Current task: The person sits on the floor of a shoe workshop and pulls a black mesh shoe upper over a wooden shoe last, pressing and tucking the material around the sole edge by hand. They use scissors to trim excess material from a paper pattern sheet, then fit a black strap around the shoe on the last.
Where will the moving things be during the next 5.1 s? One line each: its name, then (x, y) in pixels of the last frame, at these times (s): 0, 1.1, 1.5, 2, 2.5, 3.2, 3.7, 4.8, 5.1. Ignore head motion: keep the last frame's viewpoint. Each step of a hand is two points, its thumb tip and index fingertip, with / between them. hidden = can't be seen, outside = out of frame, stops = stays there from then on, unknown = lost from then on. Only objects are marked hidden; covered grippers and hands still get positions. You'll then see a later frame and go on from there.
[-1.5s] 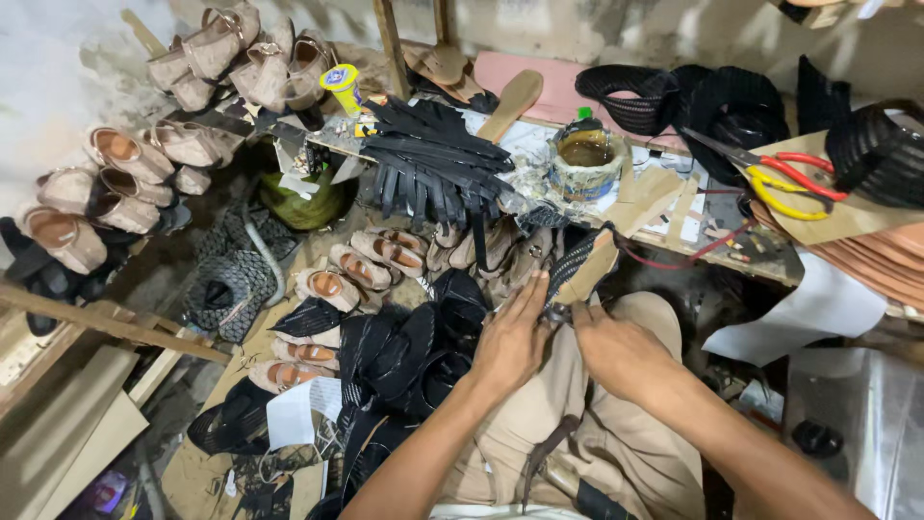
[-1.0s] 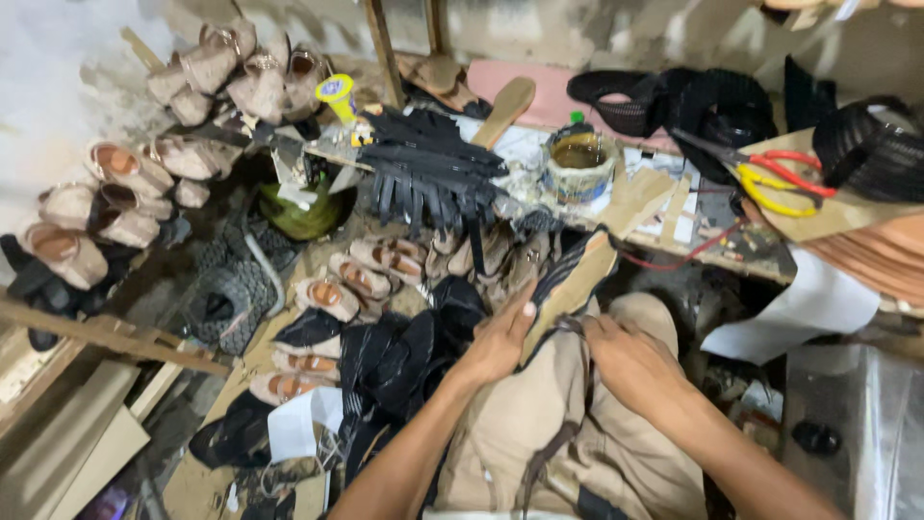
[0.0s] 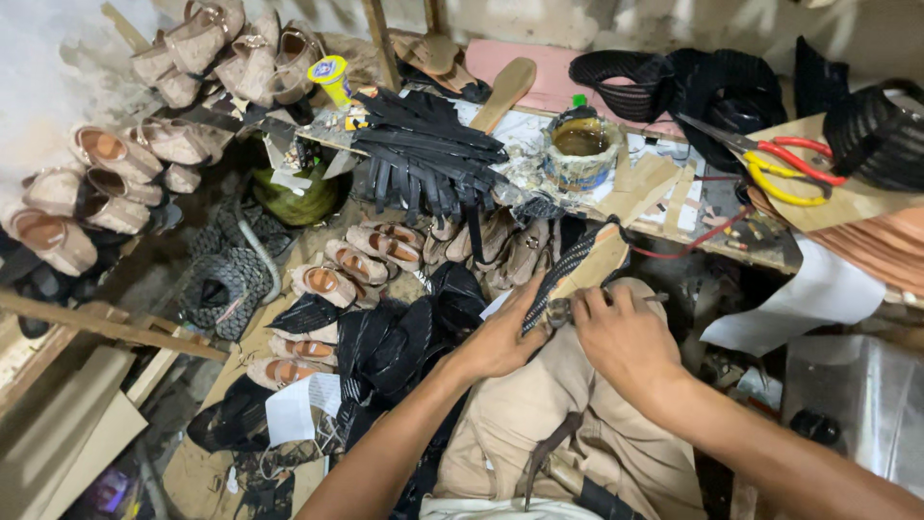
shoe last with black mesh upper: (575, 277) (569, 282) (560, 285) (575, 270) (578, 277) (562, 284) (573, 276) (597, 272) (597, 272)
metal lasting pincers: (580, 306) hidden hidden (593, 297) (575, 318) (559, 327) (565, 322) (594, 310) (606, 296)
left hand: (541, 332)/(536, 271) (527, 317)/(530, 271) (532, 320)/(532, 266) (552, 332)/(547, 273) (552, 328)/(540, 267) (536, 326)/(532, 273) (542, 310)/(536, 269) (569, 298)/(567, 263) (578, 302)/(570, 254)
right hand: (595, 328)/(586, 298) (581, 321)/(584, 306) (611, 271)/(602, 259) (561, 293)/(566, 310) (603, 343)/(586, 313) (591, 342)/(577, 327) (598, 338)/(586, 325) (613, 329)/(607, 311) (639, 313)/(632, 305)

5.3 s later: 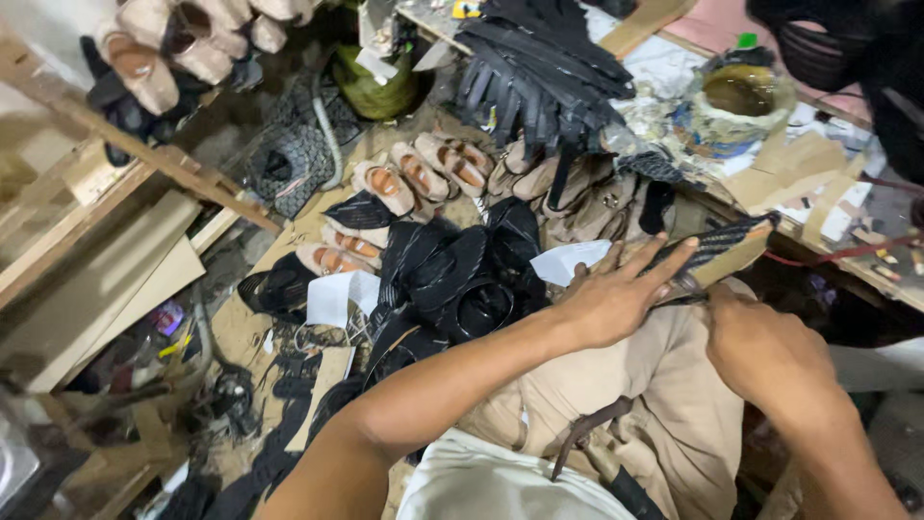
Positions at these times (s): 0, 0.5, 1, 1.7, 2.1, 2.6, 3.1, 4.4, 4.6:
shoe last with black mesh upper: (700, 260) (696, 256) (703, 263) (707, 260) (705, 276) (649, 274) (618, 257) (606, 239) (637, 217)
metal lasting pincers: (696, 295) (714, 292) (719, 283) (715, 289) (721, 289) (881, 188) (889, 211) stops
cobbler's hammer with black grip: (618, 477) (618, 477) (618, 477) (618, 477) (618, 477) (618, 477) (614, 448) (566, 411) (567, 435)
left hand: (656, 297)/(678, 246) (664, 282)/(663, 239) (673, 281)/(674, 237) (692, 277)/(696, 228) (716, 246)/(698, 248) (666, 263)/(673, 217) (618, 221)/(623, 212) (625, 208)/(595, 180) (600, 215)/(597, 175)
right hand: (727, 321)/(726, 312) (743, 322)/(739, 311) (736, 303)/(742, 301) (714, 308)/(725, 308) (716, 308)/(727, 312) (853, 217)/(883, 190) (597, 455)/(606, 426) (562, 411)/(574, 387) (646, 333)/(710, 294)

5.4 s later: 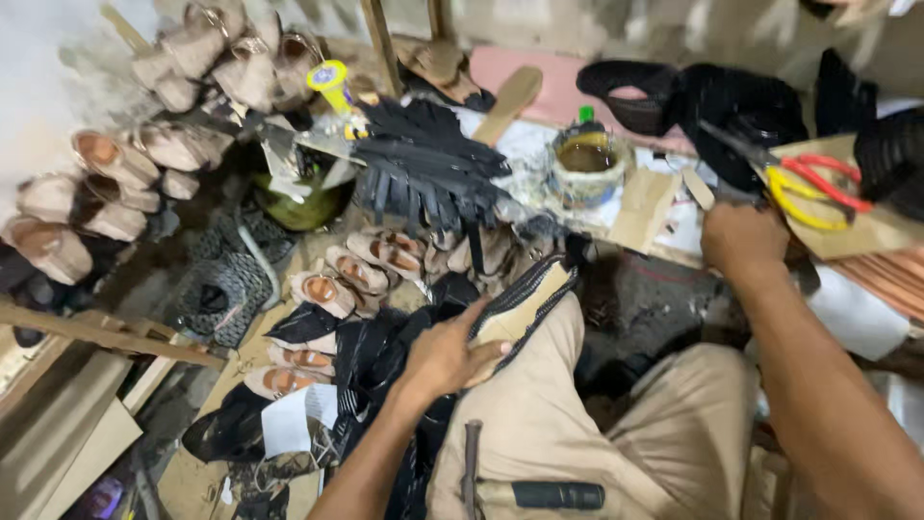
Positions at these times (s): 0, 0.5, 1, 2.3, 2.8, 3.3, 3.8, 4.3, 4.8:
shoe last with black mesh upper: (517, 315) (571, 307) (578, 322) (571, 322) (583, 299) (562, 319) (577, 321) (583, 318) (578, 309)
metal lasting pincers: (733, 199) (711, 189) (793, 174) (621, 302) (577, 341) (573, 342) (619, 316) (617, 334) (572, 347)
left hand: (512, 347)/(489, 291) (562, 339)/(545, 283) (572, 361)/(563, 290) (566, 351)/(572, 281) (554, 348)/(555, 285) (539, 323)/(544, 289) (577, 327)/(571, 283) (570, 337)/(566, 292) (554, 355)/(539, 287)
right hand: (712, 215)/(740, 181) (687, 201)/(715, 199) (759, 167)/(778, 180) (607, 310)/(617, 279) (609, 356)/(611, 329) (596, 368)/(585, 339) (577, 334)/(605, 323) (601, 355)/(621, 318) (597, 366)/(591, 350)

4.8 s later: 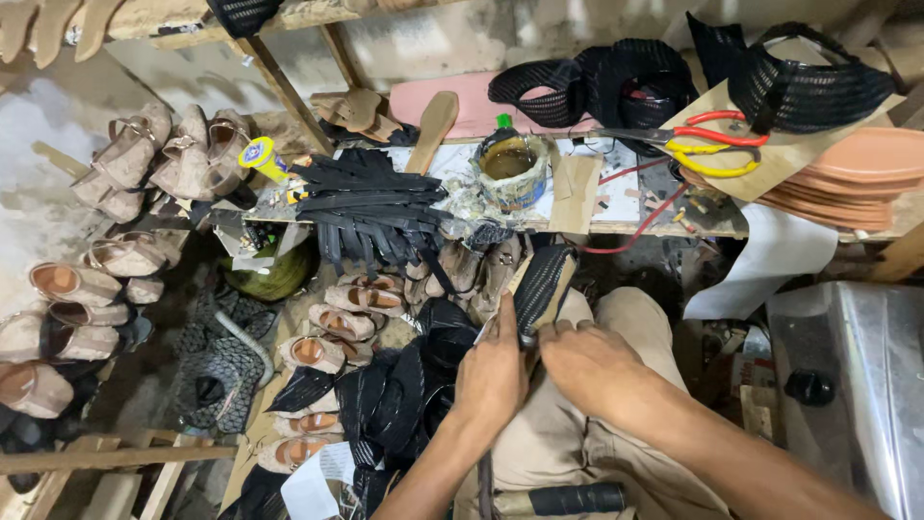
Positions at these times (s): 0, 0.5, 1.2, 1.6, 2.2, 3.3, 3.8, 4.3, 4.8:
shoe last with black mesh upper: (534, 306) (527, 304) (517, 317) (518, 324) (514, 318) (503, 338) (508, 335) (512, 282) (463, 283)
metal lasting pincers: (537, 344) (529, 339) (532, 326) (551, 314) (541, 307) (633, 181) stops
left hand: (523, 356)/(494, 295) (513, 352)/(509, 310) (496, 341)/(475, 295) (512, 317)/(496, 283) (522, 282)/(522, 261) (511, 319)/(518, 289) (537, 309)/(517, 274) (424, 266)/(447, 246) (426, 256)/(423, 242)
right hand: (566, 355)/(558, 340) (571, 353)/(555, 333) (556, 337)/(553, 327) (581, 327)/(574, 323) (567, 320)/(558, 313) (537, 301)/(529, 277) (547, 316)/(524, 274) (561, 326)/(562, 306) (531, 477)/(525, 457)

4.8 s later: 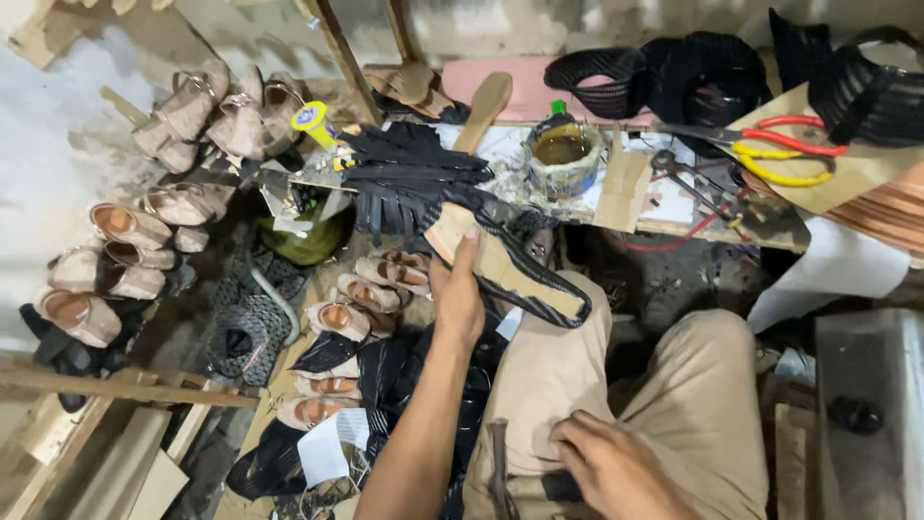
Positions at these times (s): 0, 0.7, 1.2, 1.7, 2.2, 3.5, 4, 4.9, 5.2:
shoe last with black mesh upper: (505, 266) (497, 281) (495, 298) (505, 309) (511, 308) (780, 399) outside (555, 318) (555, 314)
metal lasting pincers: (687, 179) (687, 179) (687, 179) (687, 179) (687, 179) (687, 179) (687, 179) (671, 159) (701, 140)
cobbler's hammer with black grip: (552, 485) (554, 438) (636, 350) (608, 354) (565, 367) (591, 499) stops
left hand: (472, 234)/(469, 221) (455, 254)/(452, 244) (462, 278)/(458, 272) (482, 298)/(471, 287) (473, 291)/(464, 278) (687, 372)/(695, 328) (641, 464)/(654, 440) (594, 292)/(572, 259) (577, 263)/(568, 253)
right hand: (552, 463)/(547, 444) (556, 455)/(547, 429) (628, 346)/(611, 342) (586, 345)/(578, 339) (555, 393)/(562, 385) (732, 467)/(749, 437) outside (678, 173)/(687, 155) (663, 156)/(678, 141)

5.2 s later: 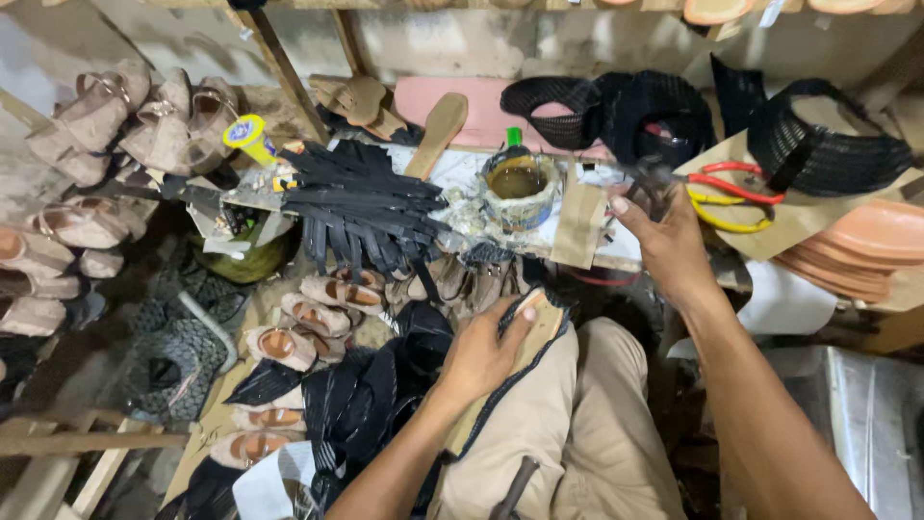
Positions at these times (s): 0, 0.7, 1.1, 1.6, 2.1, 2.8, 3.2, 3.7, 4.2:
shoe last with black mesh upper: (508, 364) (501, 373) (516, 358) (497, 386) (503, 384) (508, 365) (487, 384) (502, 379) (505, 375)
metal lasting pincers: (650, 188) (563, 345) (564, 349) (554, 341) (560, 339) (560, 332) (548, 341) (556, 333) (564, 328)
left hand: (531, 314)/(522, 298) (531, 365)/(513, 316) (550, 375)/(538, 323) (534, 349)/(537, 317) (537, 344)/(538, 310) (546, 356)/(540, 310) (531, 337)/(536, 321) (542, 345)/(540, 312) (541, 344)/(536, 311)
right hand: (615, 205)/(629, 190) (572, 363)/(580, 346) (595, 378)/(595, 356) (588, 362)/(581, 347) (571, 360)/(578, 353) (586, 363)/(587, 360) (577, 367)/(564, 344) (565, 356)/(571, 352) (578, 361)/(585, 360)

